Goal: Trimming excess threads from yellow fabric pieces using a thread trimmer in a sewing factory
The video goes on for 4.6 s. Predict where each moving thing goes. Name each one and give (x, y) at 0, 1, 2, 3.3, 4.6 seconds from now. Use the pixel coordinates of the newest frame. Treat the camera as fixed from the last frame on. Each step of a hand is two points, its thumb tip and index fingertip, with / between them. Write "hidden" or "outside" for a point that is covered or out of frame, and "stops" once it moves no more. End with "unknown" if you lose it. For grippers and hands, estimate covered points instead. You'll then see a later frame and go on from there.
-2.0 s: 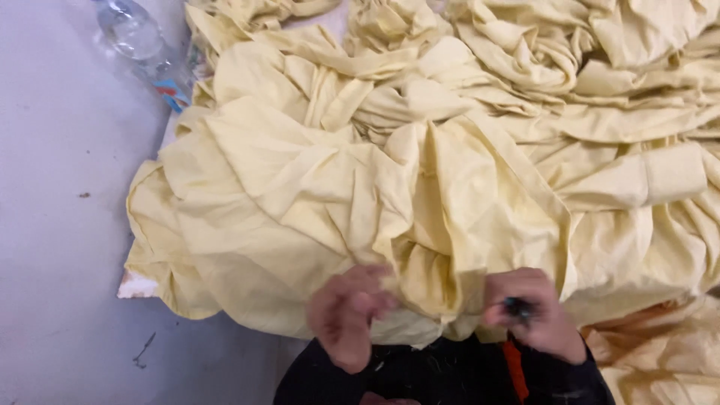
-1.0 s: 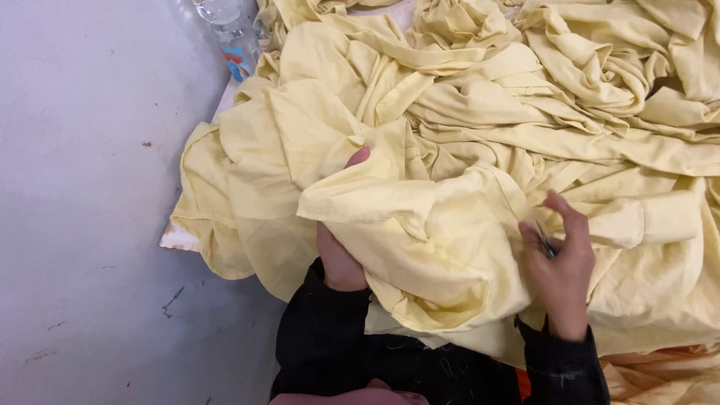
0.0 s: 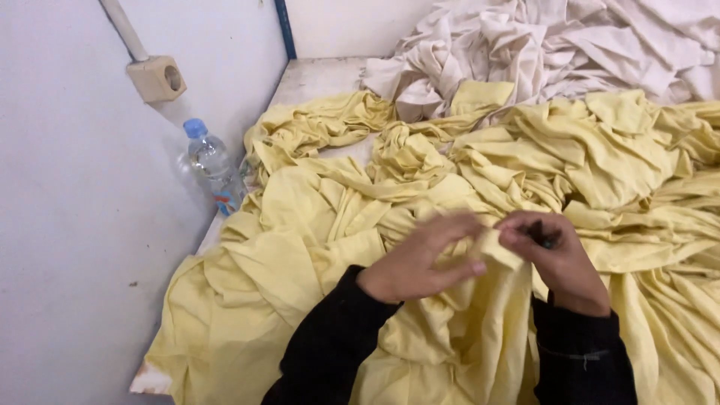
black and teal thread trimmer: (541, 234) (559, 197) (477, 220) (488, 203) (507, 197)
yellow buttoned shirt: (472, 315) (469, 267) (411, 252) (444, 250) (441, 250)
left hand: (486, 265)/(492, 231) (421, 224)/(413, 212) (382, 167)/(377, 188) (438, 190)/(443, 174) (438, 185)/(441, 192)
right hand: (500, 237)/(492, 233) (516, 204)/(517, 204) (440, 242)/(463, 193) (463, 213)/(482, 188) (488, 207)/(500, 183)

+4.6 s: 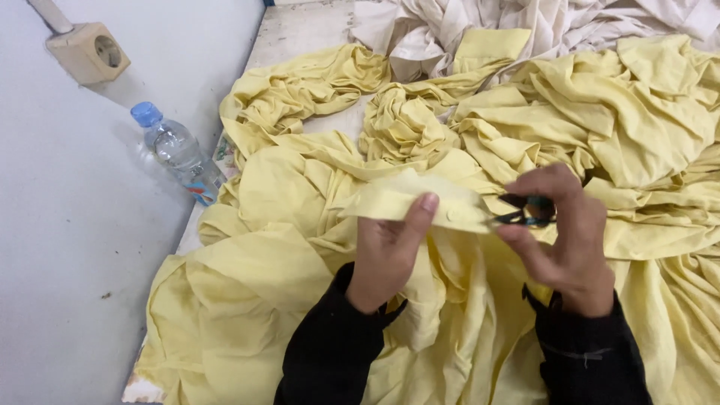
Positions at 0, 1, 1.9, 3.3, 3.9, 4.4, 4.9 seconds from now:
black and teal thread trimmer: (524, 210) (533, 218) (528, 215) (530, 263) (491, 258) (530, 238) (502, 223)
yellow buttoned shirt: (439, 287) (449, 297) (446, 297) (453, 317) (448, 317) (453, 309) (444, 300)
left hand: (435, 202)/(439, 208) (399, 184)/(400, 214) (408, 197)/(383, 223) (406, 239)/(413, 271) (418, 241)/(418, 266) (444, 237)/(448, 242) (390, 194)/(404, 209)
right hand: (500, 224)/(516, 190) (483, 232)/(495, 242) (487, 221)/(488, 227) (502, 282)/(516, 236) (463, 262)/(474, 243) (492, 248)/(492, 234) (459, 238)/(462, 231)

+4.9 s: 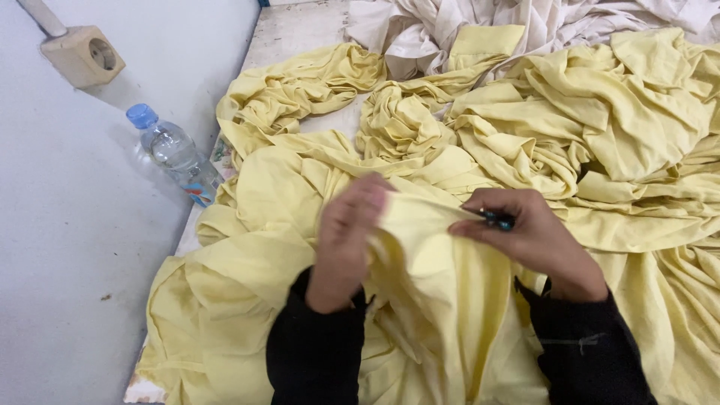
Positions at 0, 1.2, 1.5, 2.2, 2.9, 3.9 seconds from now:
black and teal thread trimmer: (496, 219) (498, 227) (483, 235) (520, 245) (520, 222) (563, 221)
left hand: (382, 194)/(396, 208) (404, 214)/(407, 250) (419, 234)/(419, 258) (407, 239)/(414, 265) (424, 202)/(445, 216) (428, 202)/(438, 211)
right hand: (454, 235)/(456, 228) (478, 233)/(491, 207) (467, 243)/(470, 224) (475, 268)/(505, 223) (477, 230)/(475, 223) (505, 210)/(517, 193)

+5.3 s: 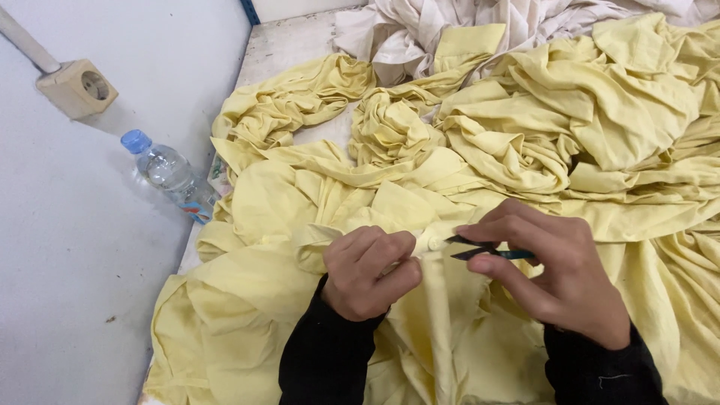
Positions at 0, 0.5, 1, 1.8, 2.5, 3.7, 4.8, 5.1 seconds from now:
black and teal thread trimmer: (487, 249) (460, 241) (497, 238) (518, 287) (480, 300) (503, 226) (455, 280) (515, 286)
yellow buttoned shirt: (436, 315) (435, 315) (432, 316) (431, 314) (432, 319) (432, 312) (419, 321) (413, 317)
left hand: (401, 239)/(401, 274) (396, 229)/(396, 266) (380, 231)/(395, 264) (388, 230)/(397, 267) (401, 237)/(402, 270) (374, 273)/(371, 255) (416, 225)/(426, 256) (414, 217)/(394, 259)
right hand: (466, 262)/(459, 234) (447, 251)/(449, 228) (468, 252)/(480, 220) (457, 276)/(458, 293) (445, 242)/(437, 237) (465, 226)/(451, 215) (419, 241)/(436, 240) (479, 268)/(487, 264)

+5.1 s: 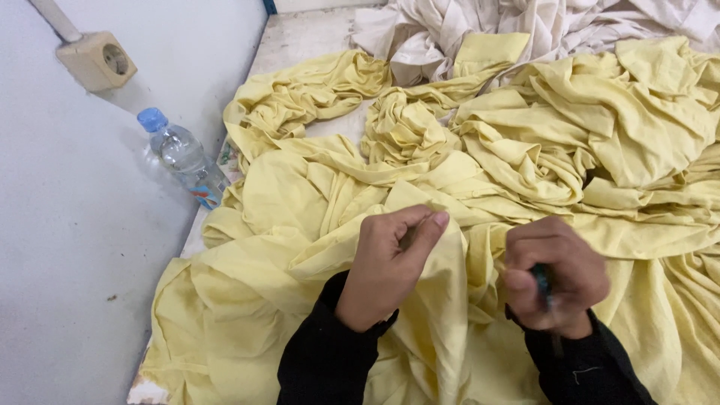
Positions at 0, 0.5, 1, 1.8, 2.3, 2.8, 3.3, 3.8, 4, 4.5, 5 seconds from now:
black and teal thread trimmer: (544, 288) (489, 275) (467, 264) (466, 270) (470, 262) (473, 260) (476, 261) (469, 264) (487, 247) (542, 193) (525, 242)
left hand: (446, 213)/(422, 253) (443, 215)/(444, 251) (435, 203)/(419, 250) (436, 201)/(419, 249) (437, 200)/(422, 246) (441, 200)/(426, 248) (438, 200)/(426, 247) (447, 201)/(437, 247) (446, 201)/(439, 247) (437, 214)/(431, 250) (468, 253)/(466, 239)
right hand: (511, 268)/(514, 265) (434, 282)/(452, 230) (448, 225)/(454, 231) (451, 225)/(453, 235) (452, 222)/(449, 227) (454, 224)/(459, 232) (452, 221)/(453, 229) (452, 225)/(455, 232) (471, 210)/(477, 219) (495, 169)/(487, 157) (471, 229)/(472, 230)

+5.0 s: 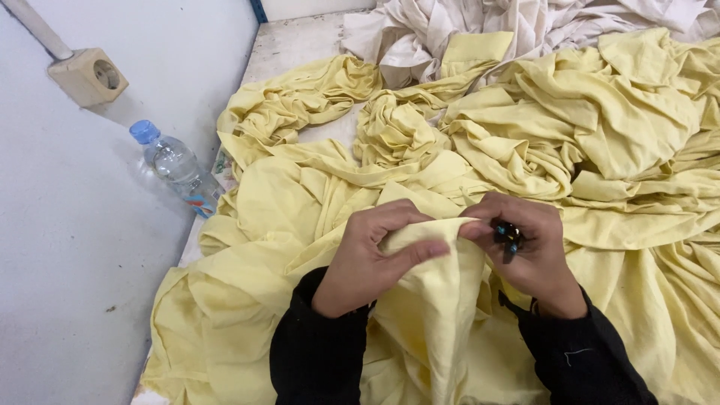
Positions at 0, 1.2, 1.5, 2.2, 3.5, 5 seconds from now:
black and teal thread trimmer: (507, 236) (467, 224) (498, 228) (479, 239) (491, 269) (492, 214)
yellow buttoned shirt: (436, 309) (436, 308) (435, 313) (440, 313) (438, 308) (449, 299)
left hand: (450, 249)/(449, 235) (436, 225)/(443, 224) (455, 251)/(446, 239) (411, 239)/(406, 267) (445, 222)/(435, 238) (451, 211)/(456, 211)
right hand: (456, 226)/(457, 227) (455, 227)/(459, 220) (447, 229)/(448, 217) (453, 254)/(473, 230) (472, 238)/(483, 235) (476, 215)/(478, 197)

